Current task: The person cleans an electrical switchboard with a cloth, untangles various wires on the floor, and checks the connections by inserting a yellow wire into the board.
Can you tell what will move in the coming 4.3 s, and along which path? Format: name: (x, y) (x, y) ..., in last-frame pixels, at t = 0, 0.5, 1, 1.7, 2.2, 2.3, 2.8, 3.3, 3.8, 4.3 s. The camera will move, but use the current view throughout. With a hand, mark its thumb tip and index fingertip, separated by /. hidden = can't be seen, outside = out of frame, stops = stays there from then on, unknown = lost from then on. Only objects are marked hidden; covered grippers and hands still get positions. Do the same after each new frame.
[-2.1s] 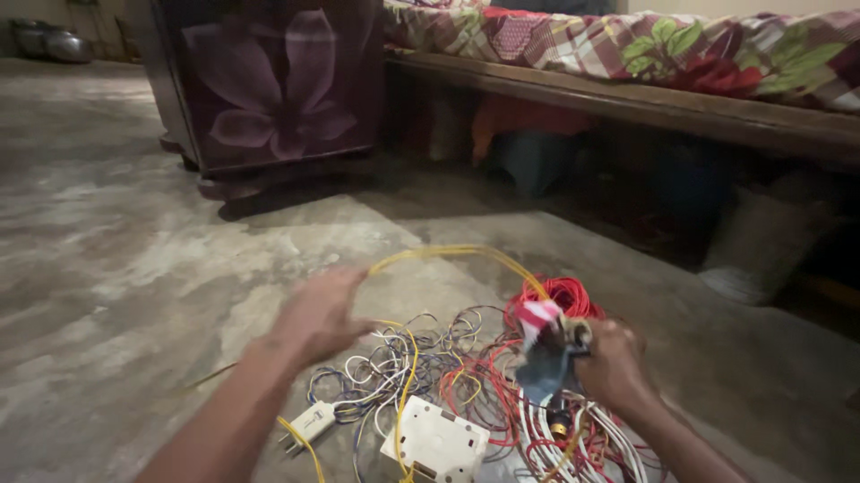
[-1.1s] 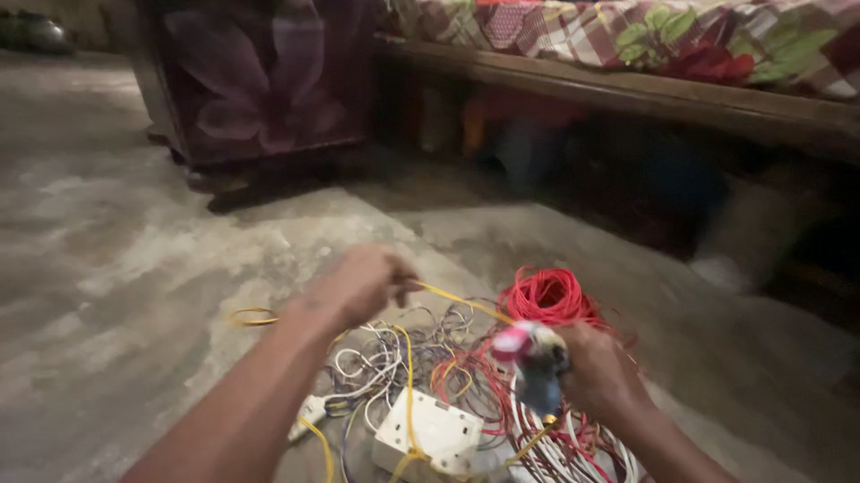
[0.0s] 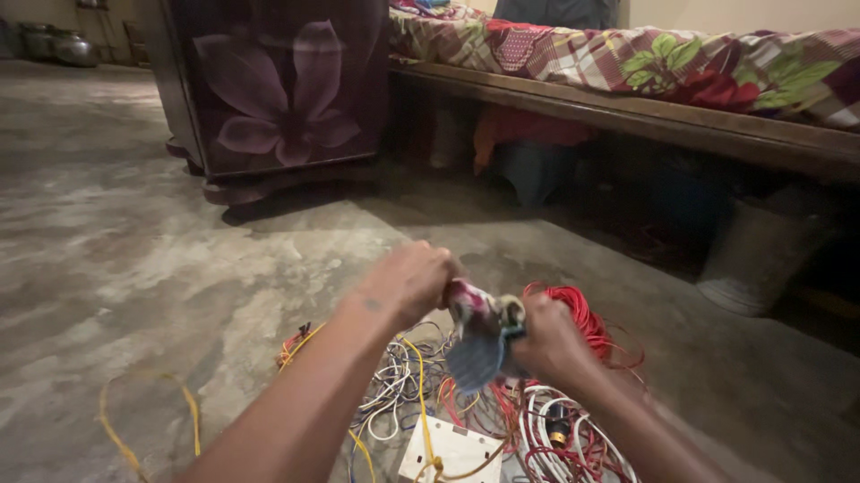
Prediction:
long yellow wire: (168, 378) (421, 267) (306, 294) (336, 342) (322, 358) (320, 358) (331, 302) (316, 350) (339, 360) (494, 295)
pink, white and blue cloth: (480, 335) (503, 374) (500, 350) (529, 370) (476, 376) (483, 370) (662, 415) (556, 426) (545, 425) (576, 467)
left hand: (449, 291)/(459, 293) (376, 301)/(382, 252) (440, 295)/(443, 301) (454, 351)/(461, 327) (452, 364)/(447, 360) (447, 354)/(450, 355) (318, 328)/(314, 329) (440, 316)/(440, 331) (467, 331)/(463, 339) (456, 285)/(452, 300)
right hand: (503, 350)/(513, 341) (527, 385)/(519, 376) (514, 351)/(521, 345) (541, 368)/(549, 356) (486, 372)/(471, 320) (504, 377)/(493, 323) (668, 413)/(668, 403) (582, 441)/(577, 391) (577, 411)/(583, 365) (559, 326)/(573, 305)

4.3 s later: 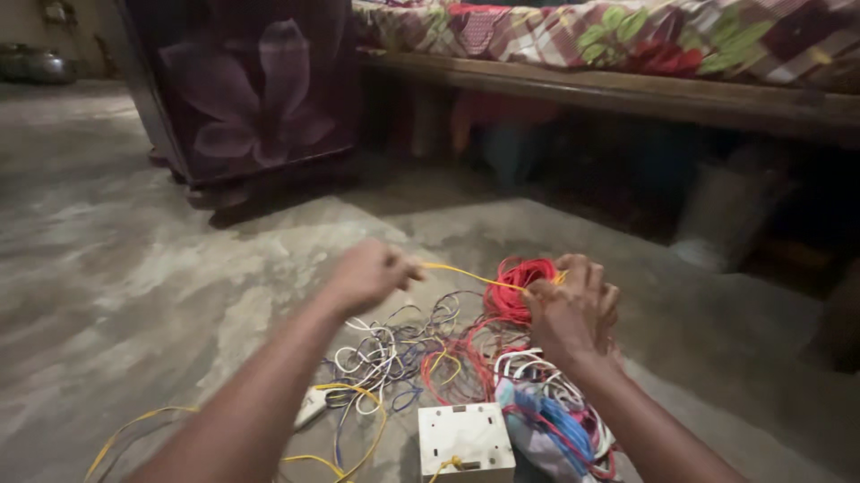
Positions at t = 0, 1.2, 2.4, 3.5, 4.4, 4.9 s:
white square switchboard: (465, 441) (465, 441) (465, 441) (441, 316) (382, 273) (334, 257)
long yellow wire: (450, 268) (489, 276) (447, 356) (251, 420) (379, 357) (402, 342)
left hand: (420, 262)/(419, 277) (467, 233)/(475, 295) (427, 438)/(402, 362) (414, 365)/(428, 287) (403, 280)/(355, 282) (354, 253)/(308, 257)
right hand: (518, 292)/(530, 272) (469, 281)/(469, 266) (528, 360)/(540, 331) (475, 299)/(481, 296) (423, 339)/(416, 346) (435, 389)/(430, 385)

